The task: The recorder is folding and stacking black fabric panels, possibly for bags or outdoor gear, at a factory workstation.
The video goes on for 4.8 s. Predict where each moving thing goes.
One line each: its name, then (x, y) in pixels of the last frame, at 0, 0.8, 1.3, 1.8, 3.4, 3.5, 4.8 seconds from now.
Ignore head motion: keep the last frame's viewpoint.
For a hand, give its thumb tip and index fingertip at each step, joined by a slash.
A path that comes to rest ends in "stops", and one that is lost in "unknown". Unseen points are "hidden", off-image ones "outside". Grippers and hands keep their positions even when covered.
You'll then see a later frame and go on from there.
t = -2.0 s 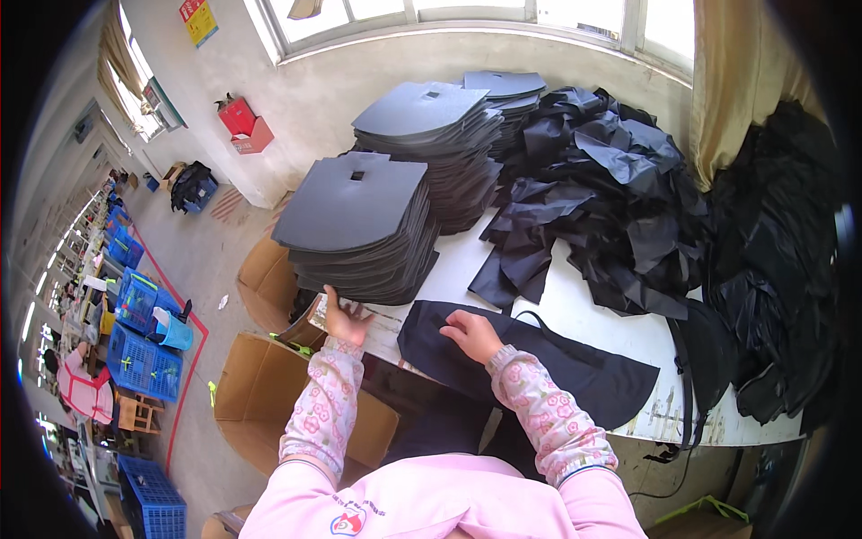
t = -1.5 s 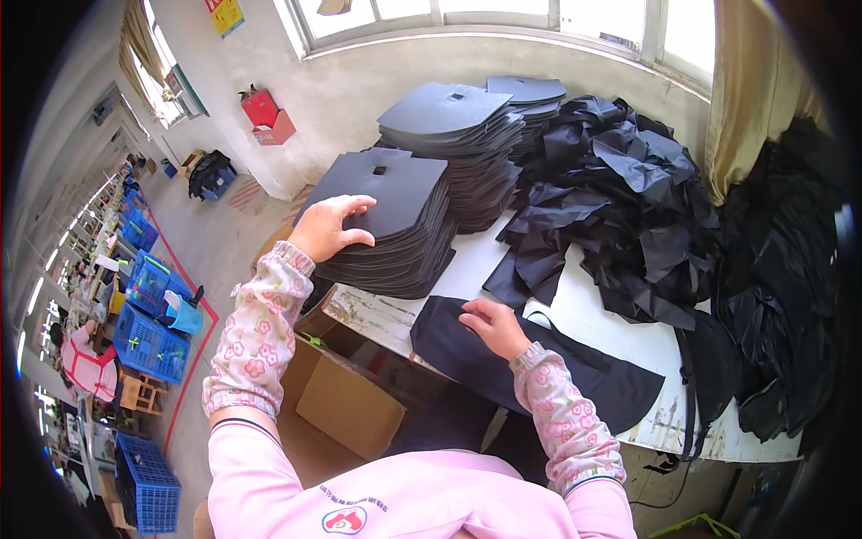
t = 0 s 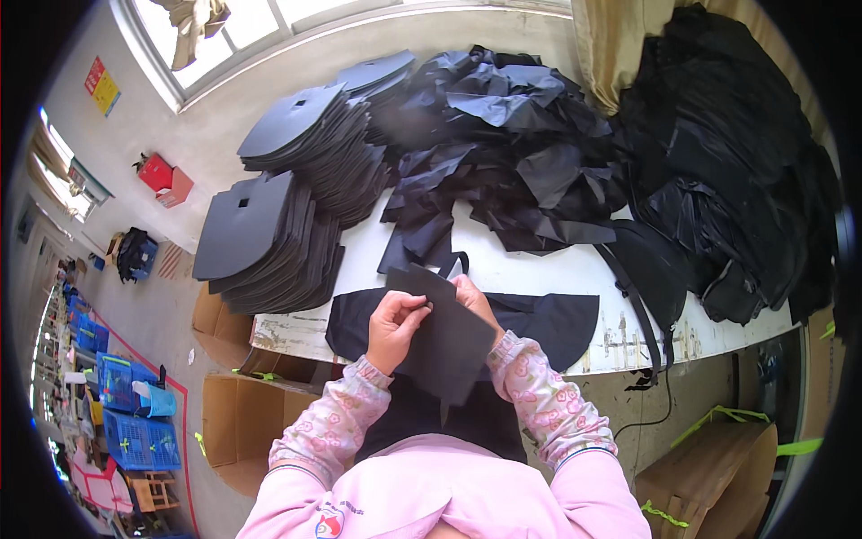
dark grey foam panel with slot: (442, 336) (520, 343) (512, 346) (511, 352) (531, 340) stops
black fabric panel with strap: (519, 327) (444, 330) (478, 312) stops
black fabric panel with strap: hidden hidden hidden hidden (450, 269) (450, 273) (453, 230)
left hand: (429, 312)/(425, 302) (258, 287)/(254, 290) (497, 318)/(504, 300) (498, 333)/(517, 319) (445, 257)/(455, 251) (450, 256)/(456, 245) (432, 209)/(435, 185)
right hand: (434, 301)/(431, 302) (551, 311)/(548, 300) (535, 318)/(538, 299) (537, 324)/(544, 308) (425, 353)/(433, 348) (421, 365)/(429, 361) (508, 179)/(518, 169)

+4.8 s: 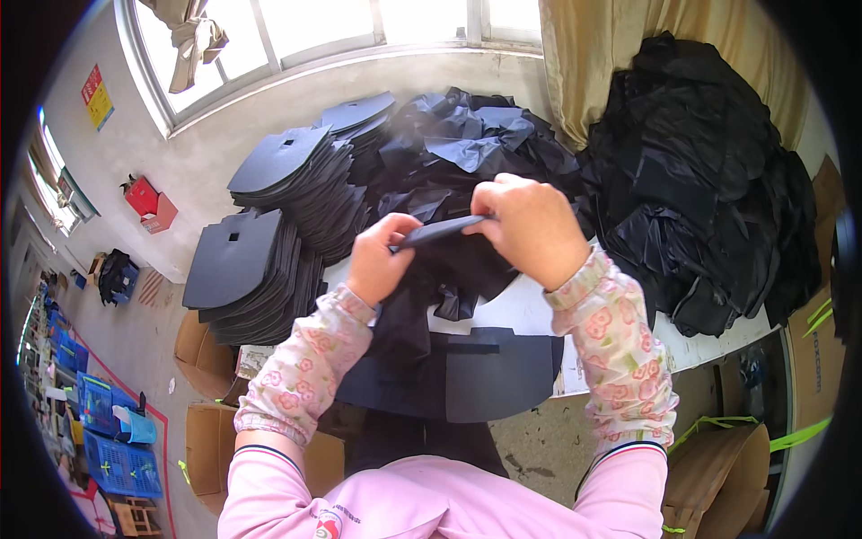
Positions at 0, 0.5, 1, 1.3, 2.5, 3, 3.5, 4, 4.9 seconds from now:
dark grey foam panel with slot: (232, 259) (232, 259) (232, 259) (232, 259) (232, 259) (232, 253) (368, 324) (407, 385) (487, 380)
black fabric panel with strap: (434, 269) (450, 317) (429, 396) (432, 380) (389, 397) (386, 378) (399, 384) stops
left hand: (414, 250)/(417, 228) (332, 304)/(336, 288) (335, 371)/(331, 351) (354, 359)/(350, 342) (369, 347)/(358, 312) (232, 284)/(232, 263) (332, 363)/(340, 337) (399, 357)/(398, 348) (399, 349)/(401, 319)
right hand: (482, 223)/(491, 213) (561, 402)/(560, 382) (536, 370)/(540, 365) (507, 370)/(508, 337) (392, 363)/(383, 329) (401, 346)/(399, 349) (408, 323)/(410, 324) (425, 348)/(408, 349) (505, 366)/(508, 342)

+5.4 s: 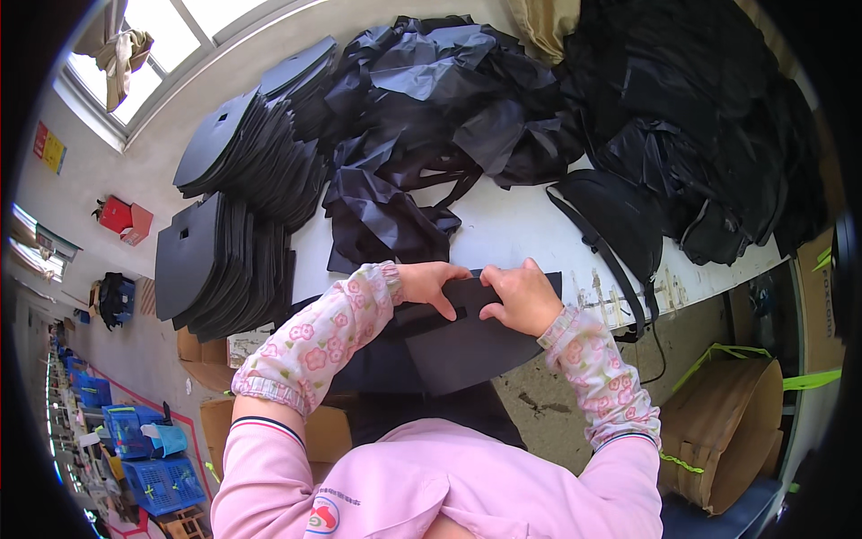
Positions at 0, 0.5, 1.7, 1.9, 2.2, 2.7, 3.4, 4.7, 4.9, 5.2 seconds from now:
black fabric panel with strap: (387, 220) (387, 220) (368, 217) (371, 203) (375, 235) (330, 210) (309, 187) (424, 335) (429, 336) (422, 333)
left hand: (453, 321)/(474, 294) (461, 310)/(475, 282) (270, 208)/(260, 196) (275, 226)/(250, 181) (392, 259)/(360, 212) (379, 258)/(371, 188) (310, 299)/(230, 191) (306, 323)/(310, 313) (306, 320)/(310, 310) (308, 314)/(314, 304)
right hand: (485, 314)/(491, 286) (487, 313)/(496, 287) (441, 235)/(441, 216) (451, 180)/(443, 174) (386, 175)/(380, 154) (296, 231)/(244, 168) unknown

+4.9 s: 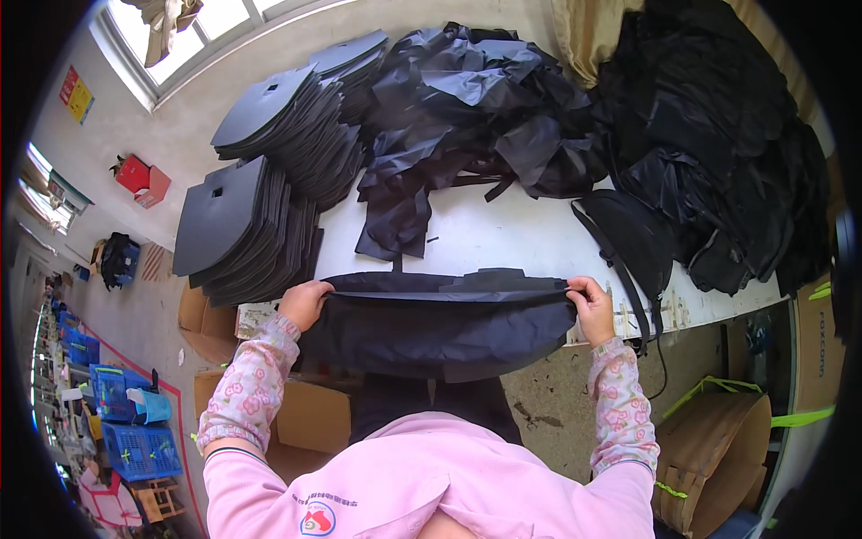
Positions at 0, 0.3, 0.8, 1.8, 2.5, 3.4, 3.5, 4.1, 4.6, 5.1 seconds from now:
dark grey foam panel with slot: (218, 216) (218, 216) (218, 216) (213, 212) (396, 302) (502, 326) (500, 323) (496, 331) (506, 331) (514, 319)
black fabric panel with strap: (442, 330) (436, 326) (411, 324) (389, 331) (509, 316) (392, 325) stops
left hand: (324, 300)/(329, 291) (326, 295)/(333, 285) (271, 297)/(284, 278) (217, 255)/(215, 225) (345, 377)/(366, 328) (231, 279)/(229, 278) (230, 290)/(224, 281) (473, 314)/(489, 292) (473, 317)/(497, 294) (479, 370)/(501, 322)
right hand: (570, 295)/(570, 284) (501, 337)/(494, 305) (483, 356)/(475, 304) (377, 276)/(373, 275) (406, 274)/(407, 271) (505, 290)/(494, 269) (512, 291)/(503, 269) (504, 308)/(493, 270) (505, 309)/(492, 273) (495, 272)/(498, 249)

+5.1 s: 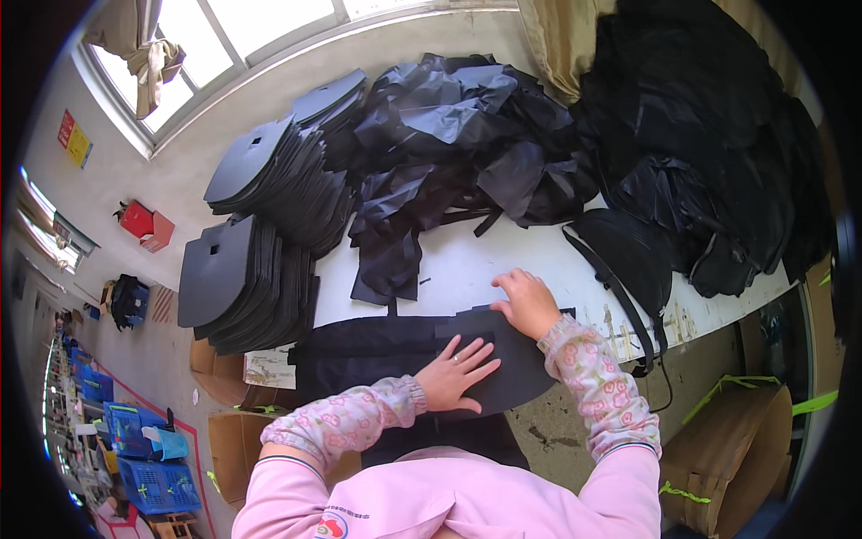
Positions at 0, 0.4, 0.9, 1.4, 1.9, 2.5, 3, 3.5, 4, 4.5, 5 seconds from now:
dark grey foam panel with slot: (501, 361) (480, 377) (480, 377) (480, 377) (480, 377) (480, 377) (480, 377) (480, 377) (480, 377) (480, 377) hidden
black fabric panel with strap: hidden (434, 208) (439, 228) (327, 176) (334, 200) (361, 251) (379, 291) (379, 334) (431, 324) (405, 422) (435, 365)
left hand: (482, 405)/(501, 357) (455, 363)/(459, 333) (403, 293)/(393, 257) (319, 171)/(325, 161) (342, 232)/(343, 197) (363, 292)/(381, 246) (362, 289)/(378, 263) (364, 287)/(345, 242) (359, 348)/(353, 321) (268, 419)/(259, 400) (343, 339)/(342, 327)
right hand: (492, 307)/(492, 284) (434, 246)/(437, 240) (449, 208)/(457, 208) (324, 126)/(322, 52) (404, 157)/(394, 68) (433, 202)/(361, 179) (448, 180)/(427, 165) (459, 270)/(456, 259) (484, 281)/(508, 248) (553, 437)/(550, 425) (540, 332)/(545, 317)

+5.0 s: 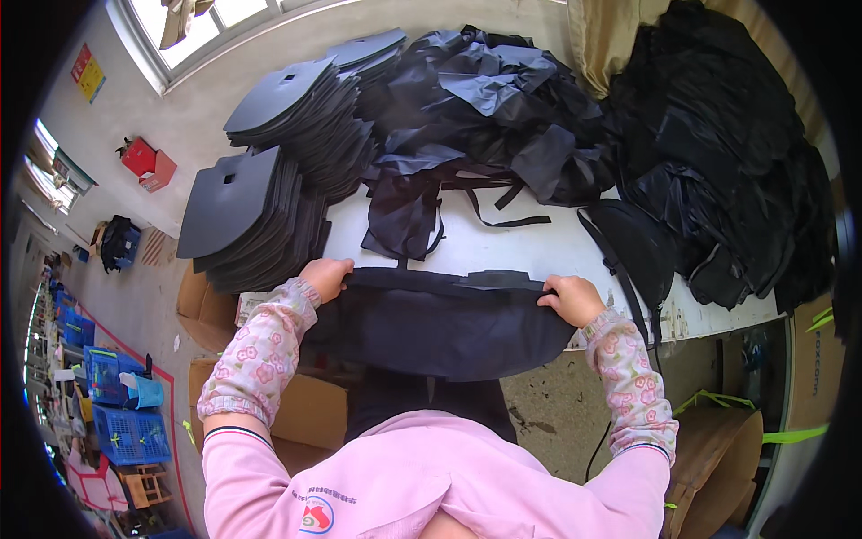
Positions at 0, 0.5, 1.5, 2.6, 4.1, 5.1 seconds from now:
dark grey foam panel with slot: (228, 202) (228, 202) (231, 199) (406, 315) (495, 336) (496, 336)
black fabric panel with strap: (438, 325) (434, 323) (402, 324) (409, 342) stops
left hand: (346, 288)/(347, 275) (336, 272)/(342, 262) (240, 242)/(233, 208) (402, 281)/(406, 273) (485, 315)/(504, 296) (494, 314)/(537, 265)
right hand: (545, 306)/(552, 292) (491, 381)/(474, 330) (393, 280)/(386, 275) (427, 289)/(408, 290) (517, 310)/(513, 277) (518, 310)/(519, 282)

